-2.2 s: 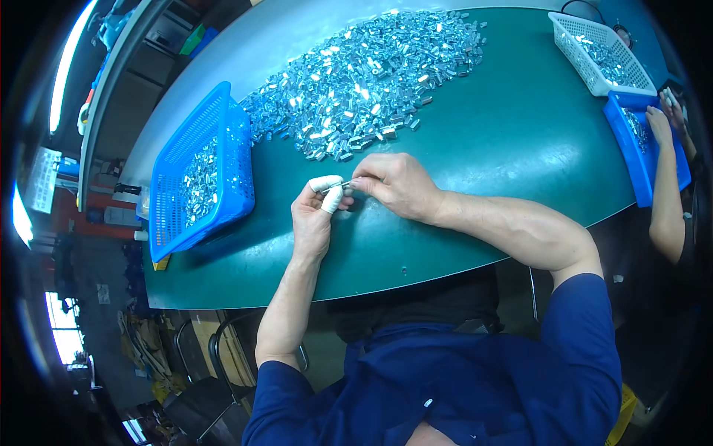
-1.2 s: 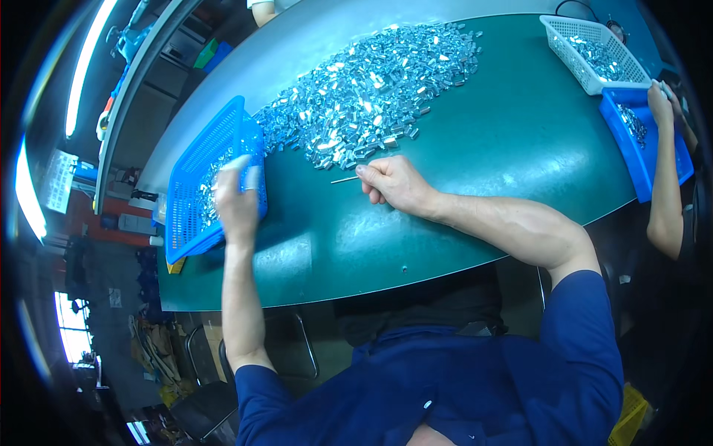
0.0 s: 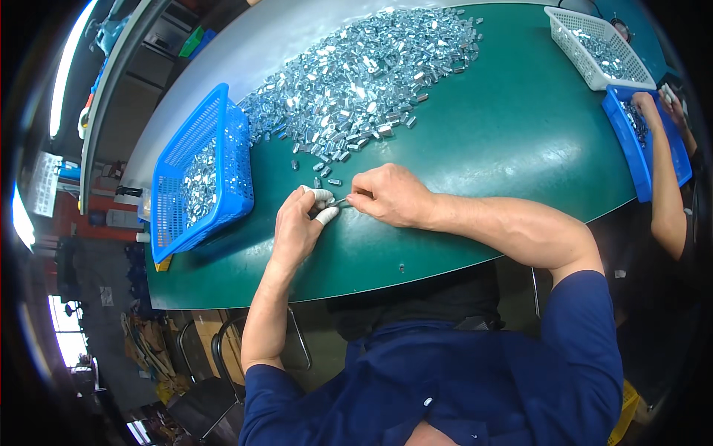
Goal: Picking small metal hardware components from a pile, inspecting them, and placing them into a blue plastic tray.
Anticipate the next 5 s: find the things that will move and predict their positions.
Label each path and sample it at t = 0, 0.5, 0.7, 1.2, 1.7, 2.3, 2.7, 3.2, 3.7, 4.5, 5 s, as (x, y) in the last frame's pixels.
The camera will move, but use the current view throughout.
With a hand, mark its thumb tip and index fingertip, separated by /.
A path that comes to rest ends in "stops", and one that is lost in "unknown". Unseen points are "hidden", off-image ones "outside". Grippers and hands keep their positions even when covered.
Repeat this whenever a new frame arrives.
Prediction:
thin metal rod: (342, 201) (341, 197) (341, 199) (344, 195) (339, 184) (339, 183) (337, 184) (344, 189) (339, 184) (340, 172) (342, 181)
small silver metal sleeve: (332, 204) (330, 206) (331, 206) (339, 200) (317, 203) hidden hidden hidden hidden hidden hidden
small silver metal sleeve: hidden hidden hidden hidden hidden (314, 184) (321, 193) (338, 190) (325, 190) hidden hidden
left hand: (335, 211)/(328, 200) (334, 213)/(327, 203) (333, 212)/(327, 202) (344, 204)/(340, 195) (319, 209)/(312, 200) (306, 195)/(309, 176) (317, 200)/(314, 189) (339, 196)/(335, 187) (321, 197)/(318, 189) (328, 190)/(326, 182) (331, 189)/(326, 180)
right hand: (349, 200)/(358, 197) (351, 188)/(362, 191) (351, 192)/(363, 193) (348, 192)/(364, 199) (350, 171)/(363, 178) (350, 166)/(360, 178) (348, 174)/(359, 180) (349, 174)/(361, 196) (349, 168)/(359, 192) (354, 165)/(360, 173) (352, 175)/(364, 185)

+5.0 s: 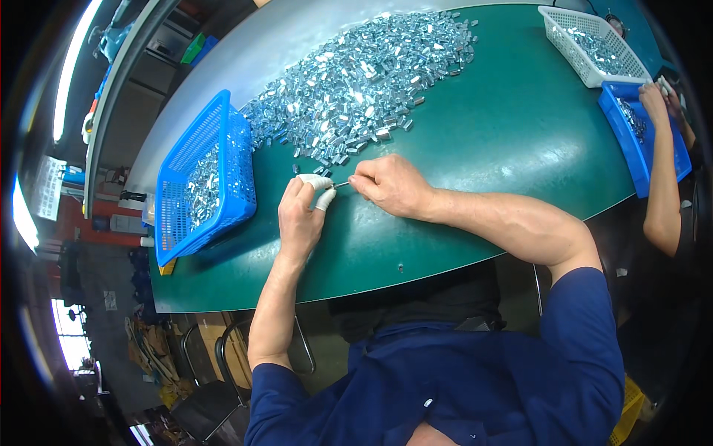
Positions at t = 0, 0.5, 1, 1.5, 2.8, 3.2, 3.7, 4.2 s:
thin metal rod: (342, 184) (345, 187) (339, 164) (341, 169) (345, 189) (347, 188) (341, 182) (337, 178)
small silver metal sleeve: hidden hidden hidden (322, 175) (340, 190) (342, 191) (322, 192) hidden
left hand: (331, 192)/(326, 183) (339, 194)/(335, 184) (210, 179)/(203, 170) (318, 184)/(314, 176) (342, 196)/(339, 187) (342, 196)/(338, 190) (317, 195)/(312, 189) (287, 170)/(277, 167)
right hand: (351, 178)/(364, 187) (348, 180)/(364, 198) (353, 157)/(362, 177) (354, 164)/(363, 171) (348, 183)/(362, 192) (348, 182)/(357, 180) (351, 163)/(364, 179) (350, 161)/(362, 174)

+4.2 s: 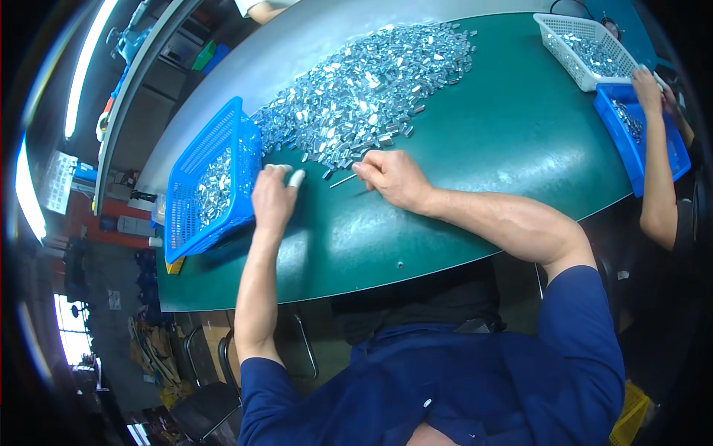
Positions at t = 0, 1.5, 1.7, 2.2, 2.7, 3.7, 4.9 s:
thin metal rod: (343, 181) (351, 185) (353, 186) (355, 156) (347, 172) (356, 185) (365, 161)
small silver metal sleeve: hidden hidden hidden hidden (327, 175) (350, 189) hidden
left hand: (296, 173)/(287, 170) (348, 195)/(343, 188) (350, 195)/(344, 188) (265, 183)/(260, 177) (328, 184)/(322, 170) (351, 192)/(343, 184) (220, 178)/(211, 171)
right hand: (356, 165)/(366, 178) (353, 178)/(367, 188) (355, 179)/(367, 180) (365, 143)/(374, 167) (359, 157)/(370, 176) (358, 172)/(373, 188) (372, 148)/(384, 169)

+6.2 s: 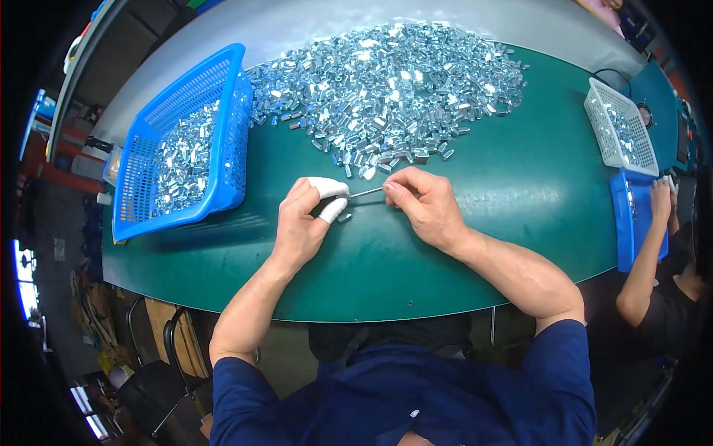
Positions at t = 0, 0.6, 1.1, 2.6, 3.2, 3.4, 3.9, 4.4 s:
thin metal rod: (367, 192) (374, 193) (367, 205) (363, 210) (356, 215) (354, 209) (361, 199) (363, 186)
small silver metal sleeve: (344, 217) (351, 201) (349, 204) hidden hidden hidden hidden hidden
small silver metal sleeve: hidden hidden hidden (355, 210) (341, 214) (336, 208) hidden hidden
left hand: (343, 205)/(342, 192) (350, 211)/(349, 196) (349, 213)/(346, 201) (356, 218)/(354, 205) (341, 220)/(340, 208) (338, 217)/(336, 205) (336, 206)/(335, 195) (318, 194)/(321, 176)
right hand: (388, 185)/(387, 189) (399, 181)/(389, 185) (382, 200)/(386, 218) (373, 212)/(383, 218) (373, 216)/(371, 216) (372, 214)/(371, 209) (382, 182)/(380, 216) (385, 178)/(383, 203)

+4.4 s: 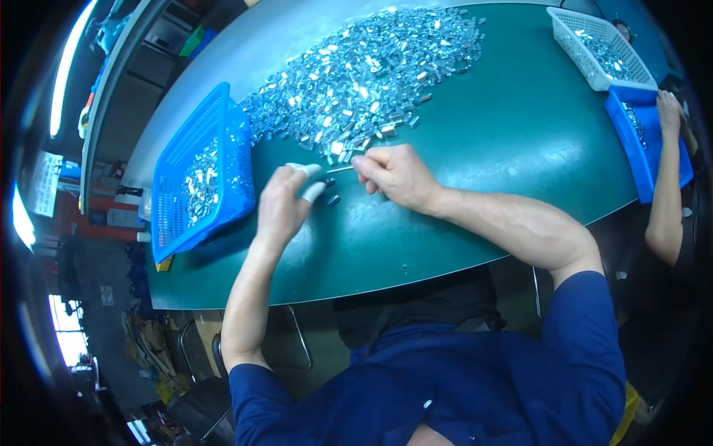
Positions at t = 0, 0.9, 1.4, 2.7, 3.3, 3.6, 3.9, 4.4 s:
thin metal rod: (341, 168) (344, 175) (342, 177) (343, 170) (343, 174) (346, 176) (353, 181) (346, 180)
small silver metal sleeve: (333, 200) hidden hidden (335, 196) (327, 181) (331, 183) (347, 186) (339, 185)
left hand: (311, 186)/(310, 170) (327, 185)/(322, 175) (335, 188)/(328, 177) (330, 202)/(328, 186) (321, 183)/(319, 175) (330, 188)/(324, 179) (350, 192)/(342, 181) (345, 191)/(343, 179)
right hand: (356, 157)/(364, 180) (355, 166)/(362, 181) (351, 173)/(358, 186) (358, 154)/(366, 175) (356, 161)/(365, 176) (355, 160)/(367, 181) (352, 167)/(369, 186) (352, 176)/(359, 174)

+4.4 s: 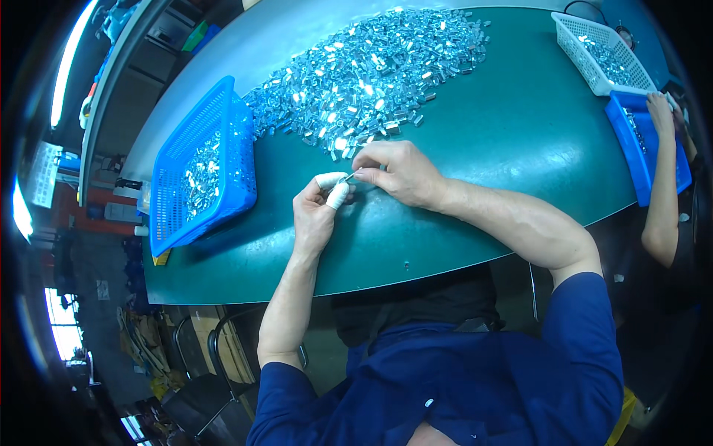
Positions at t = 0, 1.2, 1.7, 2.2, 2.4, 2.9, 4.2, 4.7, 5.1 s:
thin metal rod: (349, 176) (349, 158) (350, 169) (353, 178) (355, 179) (351, 154) (356, 179) (355, 136) (350, 148)
small silver metal sleeve: hidden (320, 149) (334, 174) (347, 181) (348, 183) hidden hidden hidden hidden
small silver metal sleeve: hidden hidden hidden hidden hidden (335, 171) (352, 183) hidden hidden
left hand: (347, 188)/(345, 176) (323, 157)/(315, 147) (333, 183)/(333, 170) (345, 188)/(345, 176) (348, 190)/(345, 180) (215, 162)/(209, 152) (352, 189)/(346, 180) (233, 171)/(227, 164) (321, 175)/(332, 158)
right hand: (356, 172)/(363, 170) (364, 141)/(371, 166) (363, 161)/(372, 170) (357, 169)/(373, 185) (357, 168)/(370, 183) (364, 147)/(371, 158) (353, 167)/(372, 184) (371, 129)/(377, 140) (365, 136)/(372, 149)

